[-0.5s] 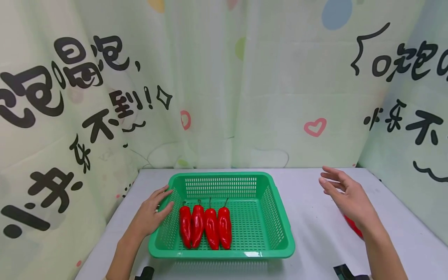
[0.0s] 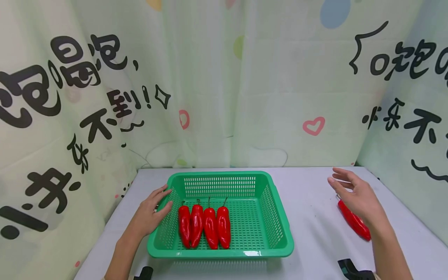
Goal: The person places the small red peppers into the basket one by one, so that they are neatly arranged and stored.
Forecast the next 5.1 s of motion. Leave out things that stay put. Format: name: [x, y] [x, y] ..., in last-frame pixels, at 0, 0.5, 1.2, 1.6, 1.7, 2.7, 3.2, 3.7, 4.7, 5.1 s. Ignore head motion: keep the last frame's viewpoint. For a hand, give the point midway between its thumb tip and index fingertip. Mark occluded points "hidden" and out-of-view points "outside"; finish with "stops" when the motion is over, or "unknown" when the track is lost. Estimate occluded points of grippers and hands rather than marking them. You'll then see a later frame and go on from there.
small red pepper: [354, 221] [354, 221] [354, 221] [354, 221] [354, 221] [347, 217] [343, 216] [343, 216] [332, 201] [324, 199]
right hand: [334, 174] [343, 180] [350, 192] [349, 197] [349, 198] [344, 202] [340, 204] [339, 203] [330, 189] [323, 188]

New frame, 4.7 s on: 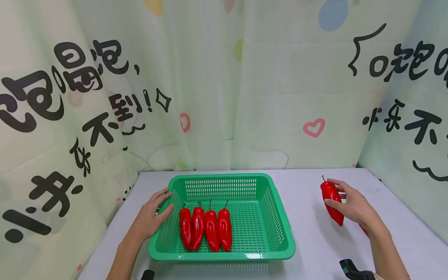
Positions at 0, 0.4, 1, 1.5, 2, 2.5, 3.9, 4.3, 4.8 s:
small red pepper: [333, 202] [324, 200] [313, 200] [304, 201] [291, 198] [281, 199] [252, 210] [248, 216] [242, 222]
right hand: [331, 191] [324, 189] [311, 189] [301, 190] [289, 187] [278, 187] [250, 199] [247, 206] [242, 210]

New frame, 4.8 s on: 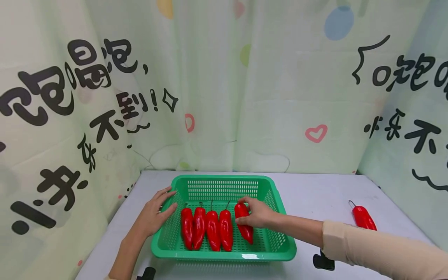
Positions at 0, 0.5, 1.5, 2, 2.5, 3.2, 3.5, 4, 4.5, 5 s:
right hand: [243, 211] [241, 215] [249, 209] [248, 203] [254, 202] [264, 198] [268, 197] [278, 191] [293, 184] [319, 175]

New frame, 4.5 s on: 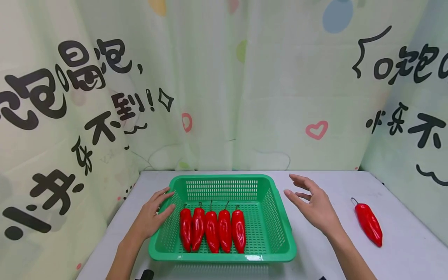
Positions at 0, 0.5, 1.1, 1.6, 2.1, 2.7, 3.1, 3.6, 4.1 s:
right hand: [292, 183] [319, 173] [338, 170] [354, 171] [369, 174] [378, 183] [377, 189] [370, 198] [366, 207]

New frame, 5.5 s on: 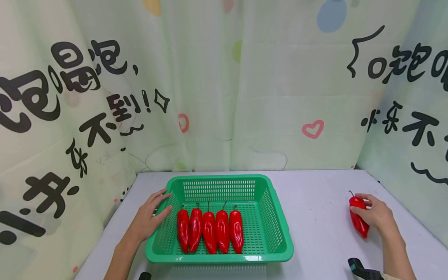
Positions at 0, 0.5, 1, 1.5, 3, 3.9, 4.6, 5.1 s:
small red pepper: [359, 216] [353, 209] [345, 202] [336, 198] [301, 203] [289, 204] [278, 208] [276, 211]
right hand: [359, 202] [354, 194] [345, 189] [336, 185] [297, 189] [284, 188] [272, 193] [269, 196]

